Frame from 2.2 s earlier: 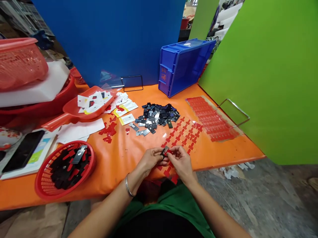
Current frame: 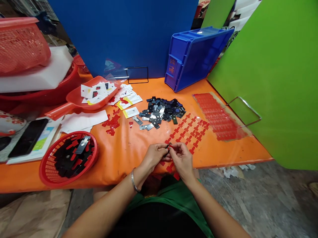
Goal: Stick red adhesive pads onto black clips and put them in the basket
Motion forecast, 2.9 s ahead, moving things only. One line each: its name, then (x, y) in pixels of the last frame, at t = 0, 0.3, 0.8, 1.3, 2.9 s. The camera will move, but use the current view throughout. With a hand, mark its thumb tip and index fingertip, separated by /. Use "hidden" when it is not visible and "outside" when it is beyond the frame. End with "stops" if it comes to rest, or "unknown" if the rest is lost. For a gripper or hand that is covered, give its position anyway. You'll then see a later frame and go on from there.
black clip with red adhesive pad: (168, 147) (169, 147) (169, 148) (168, 148) (80, 139)
left hand: (170, 150)/(171, 148) (171, 149)/(172, 148) (171, 148)/(172, 148) (171, 149)/(171, 149) (84, 141)/(87, 135)
right hand: (170, 148)/(172, 148) (171, 148)/(172, 148) (174, 144)/(173, 146) (173, 144)/(173, 145) (164, 139)/(164, 142)

